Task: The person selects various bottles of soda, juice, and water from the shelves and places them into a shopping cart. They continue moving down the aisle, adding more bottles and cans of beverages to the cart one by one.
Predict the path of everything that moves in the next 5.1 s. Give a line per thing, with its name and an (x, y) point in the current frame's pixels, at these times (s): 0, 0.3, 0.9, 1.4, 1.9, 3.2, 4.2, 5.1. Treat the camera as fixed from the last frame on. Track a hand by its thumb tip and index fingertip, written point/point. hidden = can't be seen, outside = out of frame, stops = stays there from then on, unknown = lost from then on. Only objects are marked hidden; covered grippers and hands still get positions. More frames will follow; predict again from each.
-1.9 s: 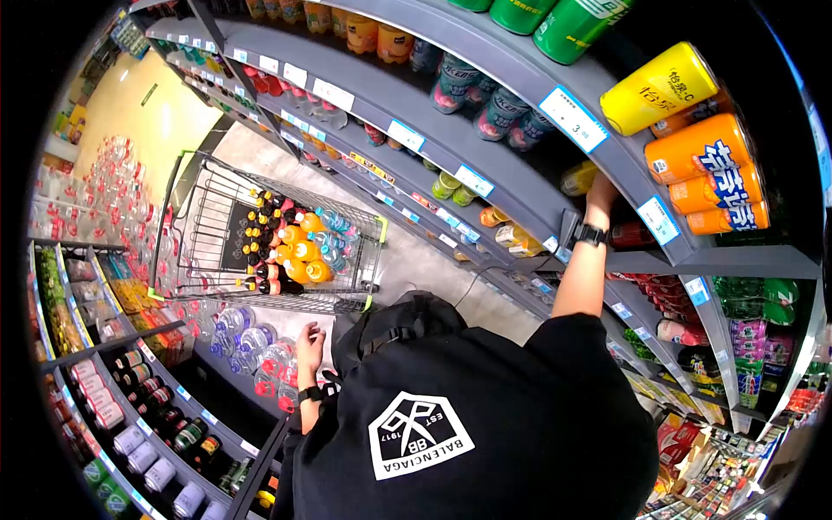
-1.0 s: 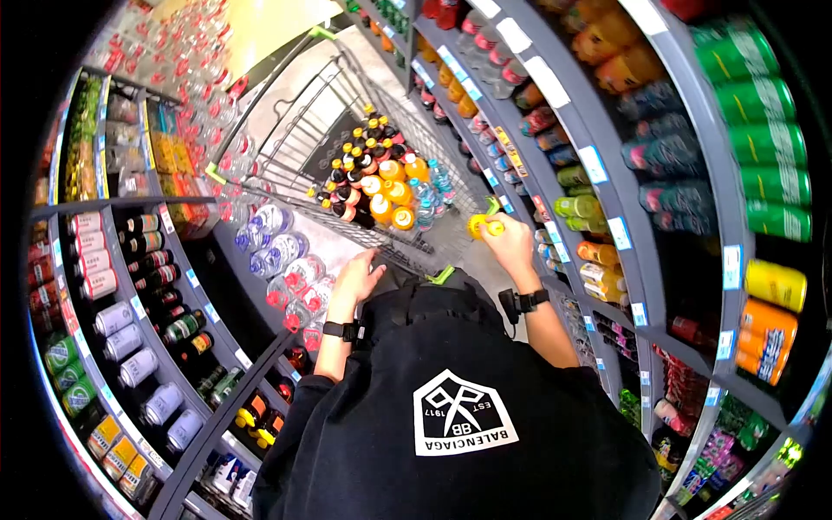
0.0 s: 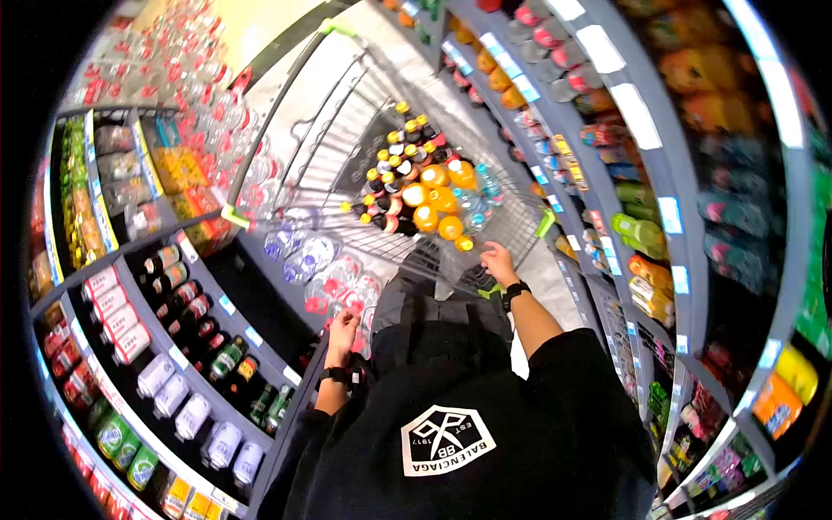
clear bottle with teal cap: (737, 256) (737, 256) (737, 256) (737, 256) (737, 256) (712, 229) (456, 274) (497, 242)
clear bottle with teal cap: (736, 286) (736, 286) (736, 286) (736, 286) (736, 286) (706, 233) (730, 259) (515, 224)
left hand: (358, 313)/(357, 308) (392, 271)/(391, 263) (469, 305)/(467, 290) (509, 323)/(507, 304) (557, 334)/(562, 316) (753, 258)/(754, 250) (500, 313)/(493, 290) (500, 244)/(495, 228)
right hand: (480, 252)/(484, 238) (553, 269)/(557, 255) (620, 323)/(625, 309) (629, 339)/(632, 324) (651, 339)/(654, 326) (711, 253)/(725, 249) (747, 269)/(766, 269) (511, 231)/(521, 208)

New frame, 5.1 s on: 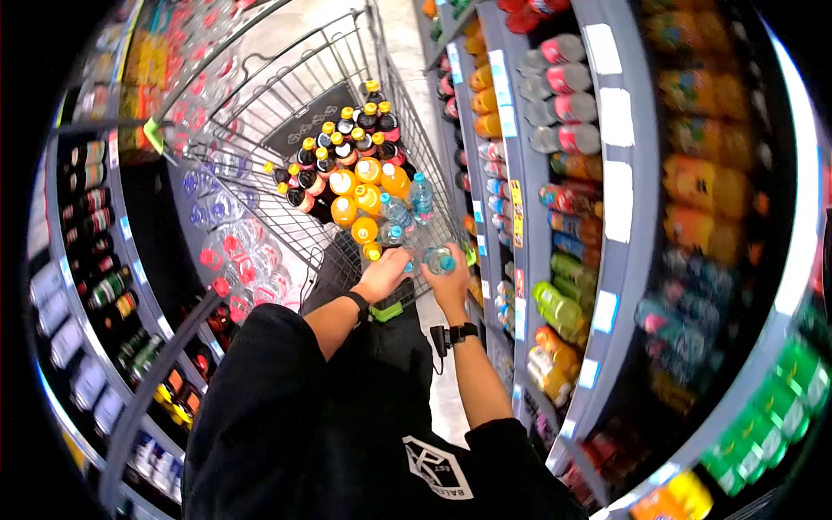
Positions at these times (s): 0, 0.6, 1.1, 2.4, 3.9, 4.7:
wire shopping cart: (331, 162) (331, 162) (339, 158) (361, 245) (343, 324) (343, 324)
clear bottle with teal cap: (408, 263) (417, 238) (405, 344) stops
clear bottle with teal cap: (434, 252) (440, 237) (423, 332) stops
red bottle with yellow label and black cap: hidden hidden hidden hidden (589, 467) (568, 495)
red bottle with yellow label and black cap: hidden hidden hidden (600, 452) (600, 452) (511, 496)
left hand: (409, 270)/(411, 252) (403, 260)/(406, 241) (354, 310)/(358, 297) (399, 359)/(393, 328) (542, 499)/(556, 493) outside/(526, 519)
right hand: (426, 262)/(447, 241) (436, 246)/(443, 231) (448, 367)/(454, 359) (473, 449)/(477, 443) (598, 483)/(602, 483) (570, 506)/(578, 509)

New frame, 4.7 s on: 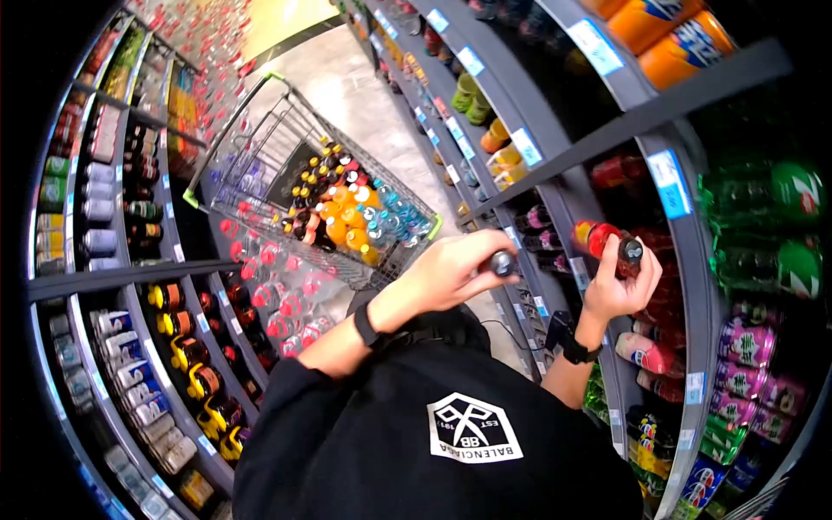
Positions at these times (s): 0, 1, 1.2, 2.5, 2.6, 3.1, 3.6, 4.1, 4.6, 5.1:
red bottle with yellow label and black cap: (606, 243) (395, 242) stops
red bottle with yellow label and black cap: (491, 263) (371, 260) (371, 260) (392, 269) (397, 264) (390, 259) stops
left hand: (511, 273)/(510, 245) (376, 256)/(373, 246) (369, 258)/(370, 247) (367, 274)/(363, 272) (369, 284)/(366, 280) (367, 309)/(366, 302) (362, 308)/(364, 298) (373, 305)/(376, 279) (524, 302)/(541, 286) (663, 263)/(680, 255)
right hand: (610, 230)/(632, 231) (385, 236)/(390, 228) (381, 239)/(389, 231) (395, 252)/(398, 254) (400, 249)/(403, 251) (384, 252)/(388, 250) (387, 254)/(393, 249) (497, 278)/(500, 268) (644, 318)/(659, 312) (664, 271)/(684, 268)

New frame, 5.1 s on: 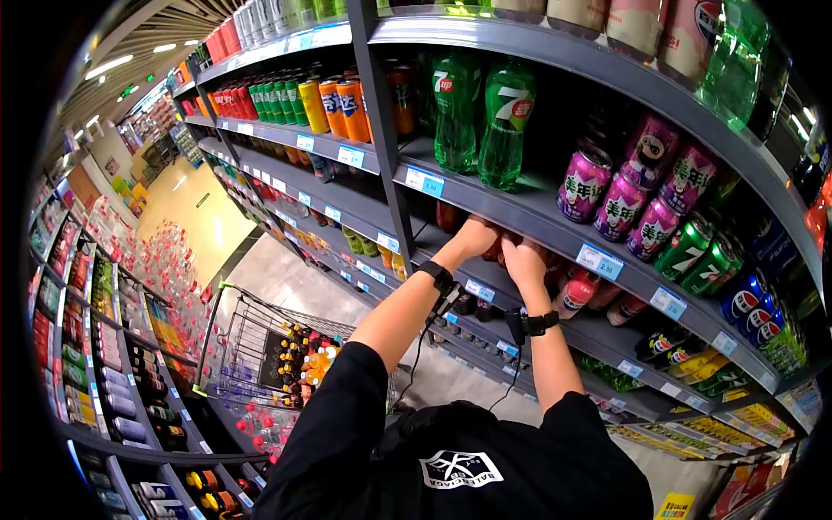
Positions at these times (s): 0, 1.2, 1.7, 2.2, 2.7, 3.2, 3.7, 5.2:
red soda bottle with black cap: (490, 244) (323, 394) (307, 397) (302, 390) (349, 387) (367, 390) (378, 393) hidden
red soda bottle with black cap: (512, 244) (378, 351) (376, 366) stops
left hand: (498, 225)/(507, 209) (324, 392)/(313, 384) (307, 400)/(302, 391) (306, 393)/(303, 384) (354, 389)/(350, 385) (385, 398)/(381, 384) (359, 399)/(358, 394) (550, 253)/(548, 241)
right hand: (502, 229)/(523, 213) (364, 346)/(368, 339) (363, 364)/(366, 355) (366, 369)/(371, 366) (395, 382)/(397, 378) (451, 394)/(456, 391) (466, 336)/(467, 328) (578, 279)/(585, 286)

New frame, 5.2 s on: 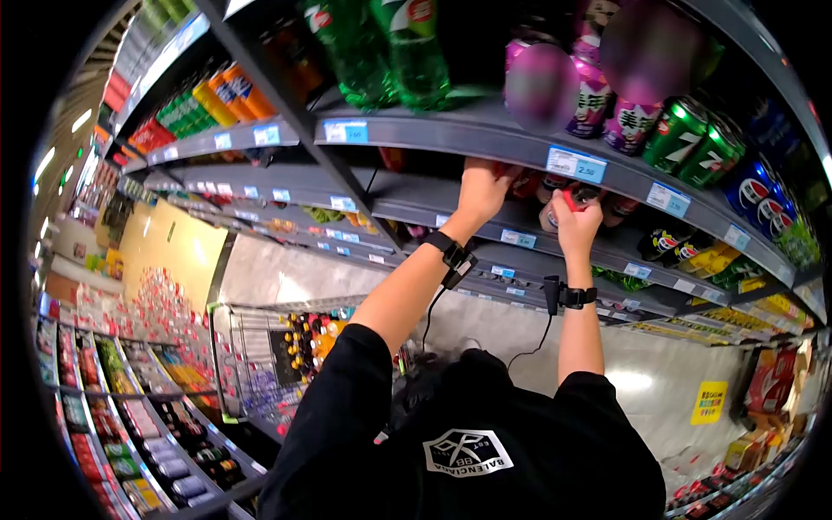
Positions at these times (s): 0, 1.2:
pink Pepsi bottle: (563, 208) (559, 257)
left hand: (515, 165)/(510, 153) (489, 218)/(482, 180)
right hand: (556, 188)/(566, 194) (536, 249)/(564, 233)

